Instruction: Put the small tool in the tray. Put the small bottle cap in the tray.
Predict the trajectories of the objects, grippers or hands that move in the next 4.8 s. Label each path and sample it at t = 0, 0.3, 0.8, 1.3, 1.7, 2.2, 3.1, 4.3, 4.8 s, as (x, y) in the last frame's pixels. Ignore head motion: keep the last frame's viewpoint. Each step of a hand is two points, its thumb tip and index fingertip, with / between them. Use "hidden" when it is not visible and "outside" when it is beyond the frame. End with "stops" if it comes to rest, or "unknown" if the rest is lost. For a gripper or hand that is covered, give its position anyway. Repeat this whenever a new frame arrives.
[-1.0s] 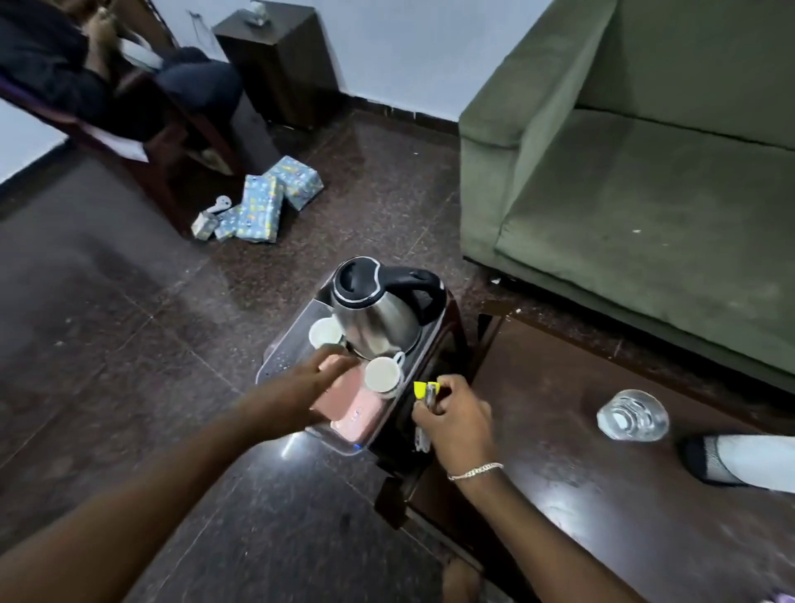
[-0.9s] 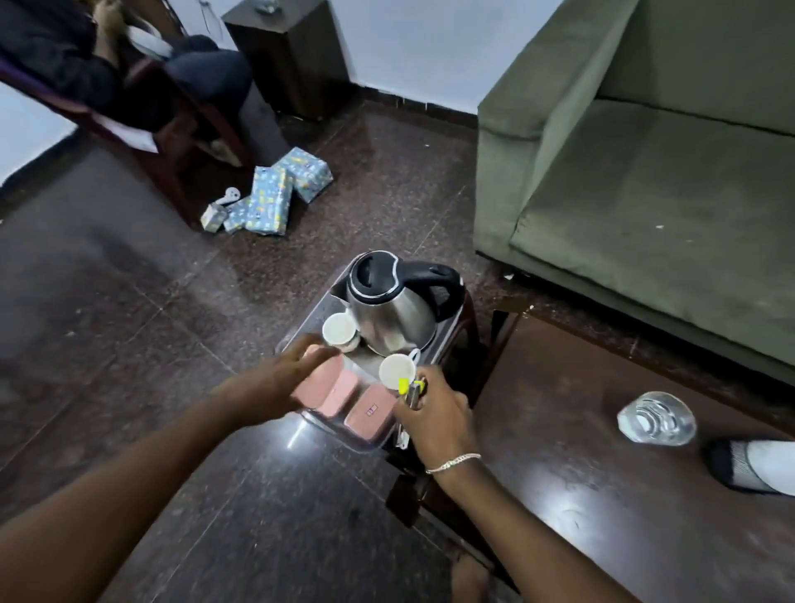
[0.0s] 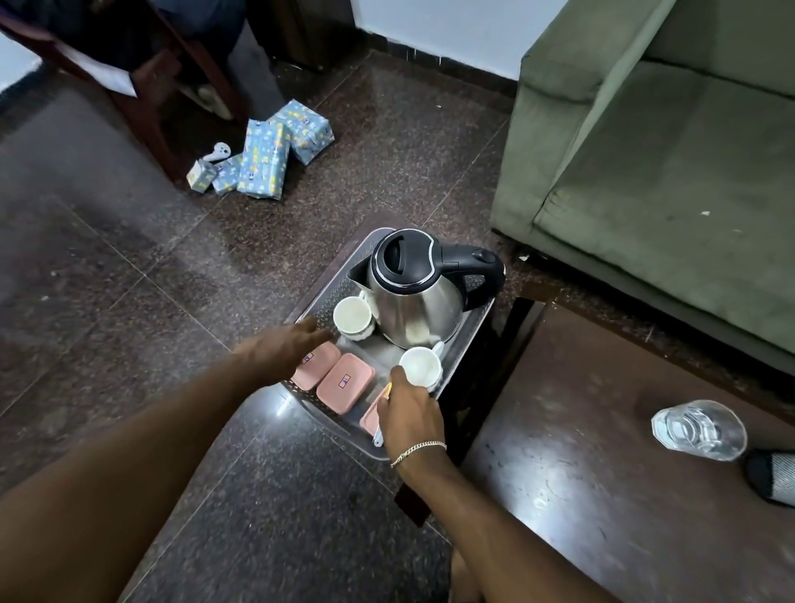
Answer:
small purple bottle cap: hidden hidden hidden outside outside outside (777, 536) (349, 370) (352, 374)
small cream bottle cap: hidden hidden hidden outside outside outside (733, 524) (328, 388) (334, 388)
left hand: (297, 350)/(331, 330) (290, 350)/(332, 328) (344, 374)/(345, 353) (580, 498)/(571, 425) outside outside (751, 540)/(743, 531) (330, 398)/(326, 388) (341, 399)/(324, 372)
right hand: (391, 394)/(392, 381) (388, 393)/(393, 380) (398, 401)/(410, 379) (642, 516)/(652, 491) outside outside (792, 558)/(780, 526) (357, 376)/(354, 368) (361, 380)/(354, 357)

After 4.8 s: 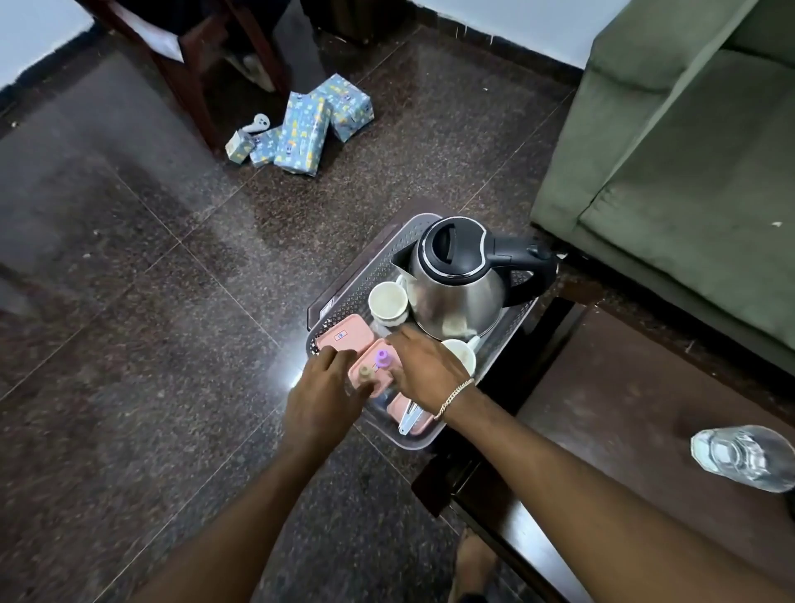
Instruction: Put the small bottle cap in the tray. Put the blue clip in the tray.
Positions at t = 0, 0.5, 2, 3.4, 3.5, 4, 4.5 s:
blue clip: hidden hidden outside (409, 352) (379, 338) (341, 337) (353, 339)
left hand: (372, 384)/(357, 356) (490, 415)/(484, 371) outside (402, 368)/(399, 345) (371, 358)/(365, 336) (348, 348)/(337, 338) (363, 348)/(356, 325)
right hand: (394, 368)/(389, 344) (522, 410)/(528, 372) outside (427, 363)/(422, 343) (404, 351)/(398, 331) (351, 354)/(348, 332) (403, 355)/(388, 333)

